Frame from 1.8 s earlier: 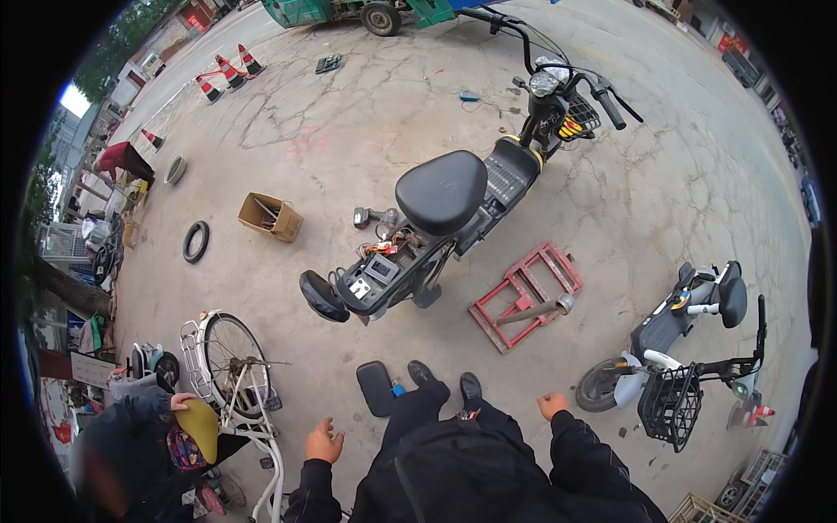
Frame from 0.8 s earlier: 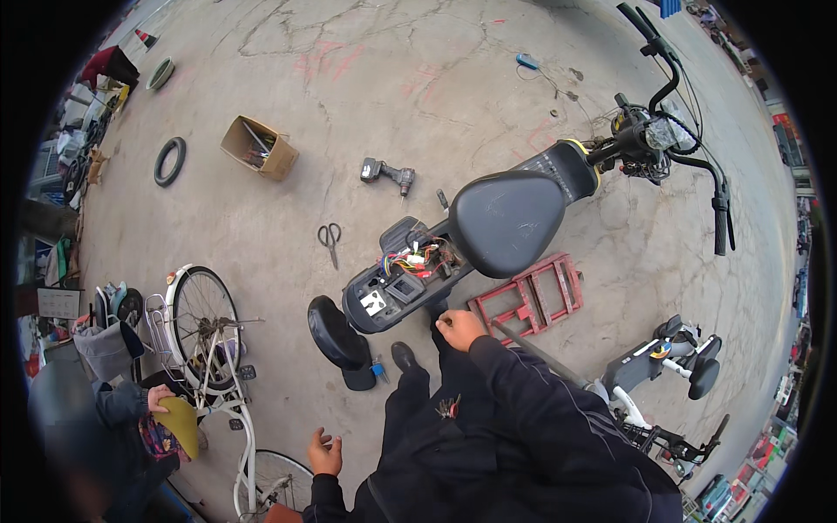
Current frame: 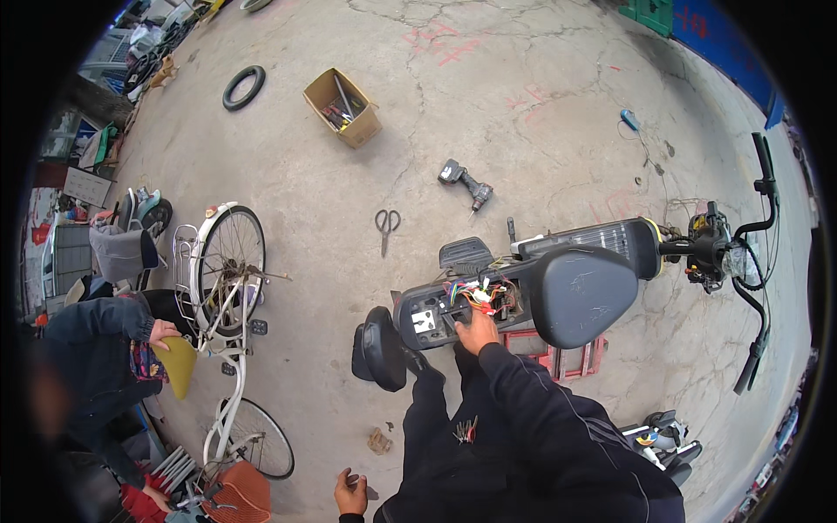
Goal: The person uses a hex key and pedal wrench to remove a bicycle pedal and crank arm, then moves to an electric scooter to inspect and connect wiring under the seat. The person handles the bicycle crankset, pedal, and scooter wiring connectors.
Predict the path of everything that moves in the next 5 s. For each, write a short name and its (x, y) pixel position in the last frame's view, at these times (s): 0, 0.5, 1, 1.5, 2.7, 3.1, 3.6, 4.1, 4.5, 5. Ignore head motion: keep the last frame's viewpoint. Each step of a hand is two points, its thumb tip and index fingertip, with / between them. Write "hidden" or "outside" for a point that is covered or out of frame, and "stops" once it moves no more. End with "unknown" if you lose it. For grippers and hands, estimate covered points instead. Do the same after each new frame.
silver scooter controller box: (458, 315) (458, 311) (465, 326) (459, 332) (450, 342) (457, 352) (467, 369) (456, 355) (449, 330) (458, 341)
multicolored wire bundle with connectors: (476, 294) (476, 293) (481, 294) (475, 295) (470, 303) (472, 309) (478, 317) (476, 311) (475, 297) (482, 314)
left hand: (362, 477)/(348, 469) (349, 462)/(336, 451) (346, 457)/(334, 444) (351, 451)/(341, 439) (367, 447)/(360, 436) (411, 420)/(403, 405) (465, 385)/(459, 379) (450, 370)/(442, 364) (404, 407)/(396, 403) (374, 414)/(368, 409)
right hand: (455, 321)/(471, 304) (455, 324)/(467, 306) (466, 331)/(469, 316) (448, 333)/(463, 330) (447, 336)/(455, 339) (454, 347)/(458, 349) (471, 364)/(471, 372) (458, 349)/(459, 354) (443, 323)/(454, 314) (481, 382)/(486, 375)

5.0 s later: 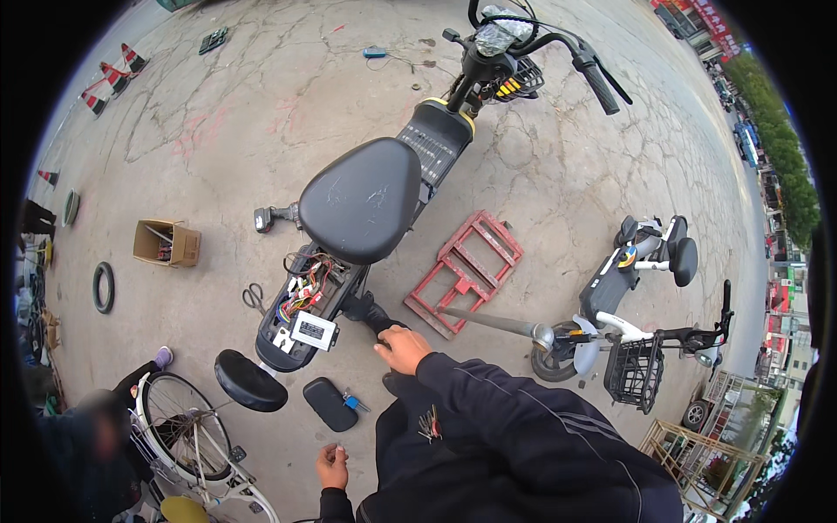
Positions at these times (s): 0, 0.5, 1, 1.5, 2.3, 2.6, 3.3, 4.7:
left hand: (339, 447)/(336, 446) (356, 465)/(349, 463) (513, 315)/(496, 306) (512, 312)/(493, 309) (507, 331)/(492, 333) (508, 336)/(495, 338) (496, 326)/(477, 333) (532, 400)/(529, 406)
right hand: (378, 348)/(382, 338) (511, 403)/(514, 404) (560, 333)/(558, 335) (593, 260)/(591, 275) (581, 92)/(561, 97) (565, 101)/(564, 114) (552, 84)/(556, 100) (542, 79)/(547, 100)

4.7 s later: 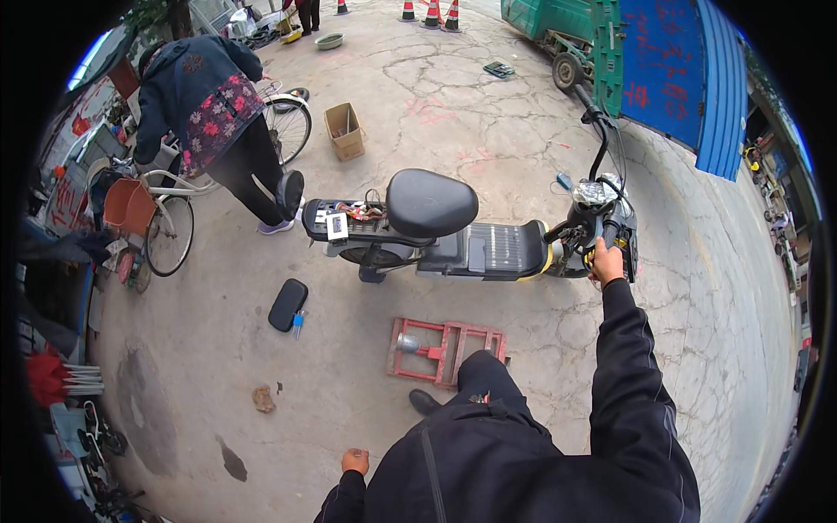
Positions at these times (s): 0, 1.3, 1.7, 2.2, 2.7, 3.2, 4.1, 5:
left hand: (366, 449)/(360, 452) (372, 446)/(366, 448) (373, 449)/(366, 450) (372, 450)/(366, 451) (369, 451)/(363, 453) (367, 472)/(363, 474) (259, 395)/(257, 397) (298, 185)/(293, 167)
right hand: (596, 234)/(592, 257) (595, 231)/(589, 255) (595, 231)/(589, 255) (596, 230)/(589, 254) (597, 230)/(592, 251) (602, 230)/(598, 251) (623, 259)/(620, 271) (334, 255)/(358, 253)

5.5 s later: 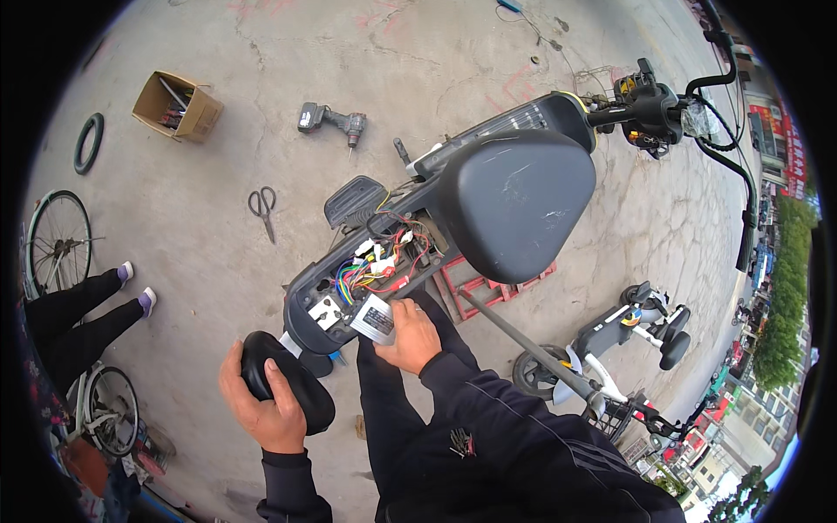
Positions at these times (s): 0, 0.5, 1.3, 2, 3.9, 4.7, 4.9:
silver scooter controller box: (375, 319) (433, 332) (415, 318) (390, 277) stops
multicolored wire bundle with connectors: (368, 272) (396, 284) (386, 272) (366, 257) stops
left hand: (263, 364)/(237, 344) (252, 375)/(231, 354) (253, 382)/(238, 360) (258, 384)/(246, 363) stops
right hand: (380, 342)/(392, 305) (446, 354)/(439, 320) (430, 344)/(414, 303) (413, 284)/(393, 261) (384, 313)/(386, 293) (401, 316)/(395, 298) (403, 313)/(398, 296)

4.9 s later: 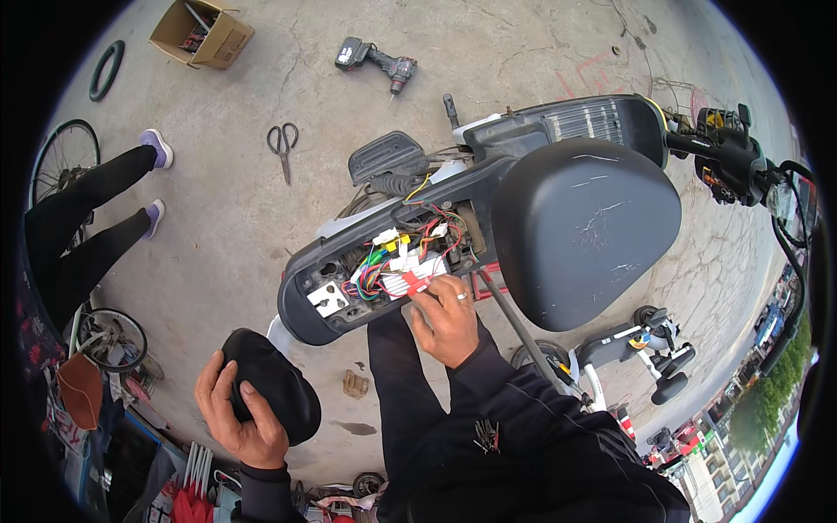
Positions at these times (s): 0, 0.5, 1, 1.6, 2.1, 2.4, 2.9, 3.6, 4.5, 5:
silver scooter controller box: (412, 277) (410, 278) (412, 278) (411, 278) (411, 284) (417, 291) (413, 290) (422, 290) (426, 285) (422, 278)
multicolored wire bundle with connectors: (388, 256) (389, 257) (391, 258) (388, 258) (392, 262) (396, 266) (395, 264) (400, 268) (407, 269) (397, 261)
left hand: (239, 385)/(230, 364) (239, 386)/(230, 364) (241, 387)/(231, 364) (244, 386)/(235, 364) (241, 387)/(234, 365) (241, 388)/(233, 365) (241, 389)/(232, 367) (267, 389)/(251, 367) (405, 296)/(391, 282) (390, 293)/(369, 262)
right hand: (416, 311)/(415, 294) (427, 292)/(433, 273) (433, 296)/(425, 276) (432, 296)/(424, 276) (433, 305)/(426, 287) (441, 302)/(437, 290) (431, 306)/(435, 289) (435, 307)/(430, 272) (453, 300)/(453, 288) (433, 311)/(435, 300)

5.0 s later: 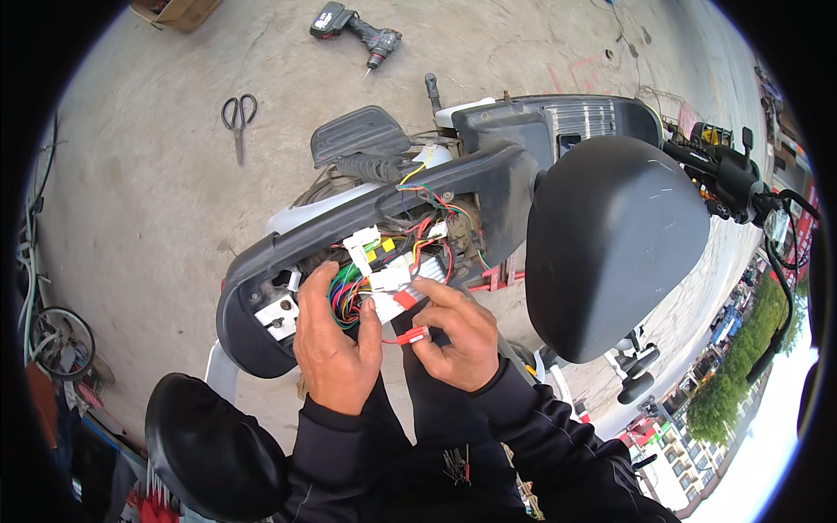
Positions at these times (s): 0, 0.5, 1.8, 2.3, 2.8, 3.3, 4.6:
silver scooter controller box: (405, 289) (408, 282) (417, 321) (417, 320) (432, 304) (453, 304) (480, 391)
multicolored wire bundle with connectors: (373, 267) (379, 258) (393, 293) (389, 287) (457, 292) (480, 279) (425, 313)
left hand: (363, 307)/(336, 267) (389, 296)/(379, 258) (394, 336)/(368, 303) (372, 334)/(316, 281) (472, 388)/(458, 335) (522, 372)/(541, 328) (425, 327)/(425, 328)
right hand: (418, 330)/(422, 319) (420, 335)/(415, 311) (443, 313)/(446, 284) (437, 319)/(440, 289) (492, 344)/(509, 295) (443, 320)/(475, 277) (475, 411)/(492, 362)

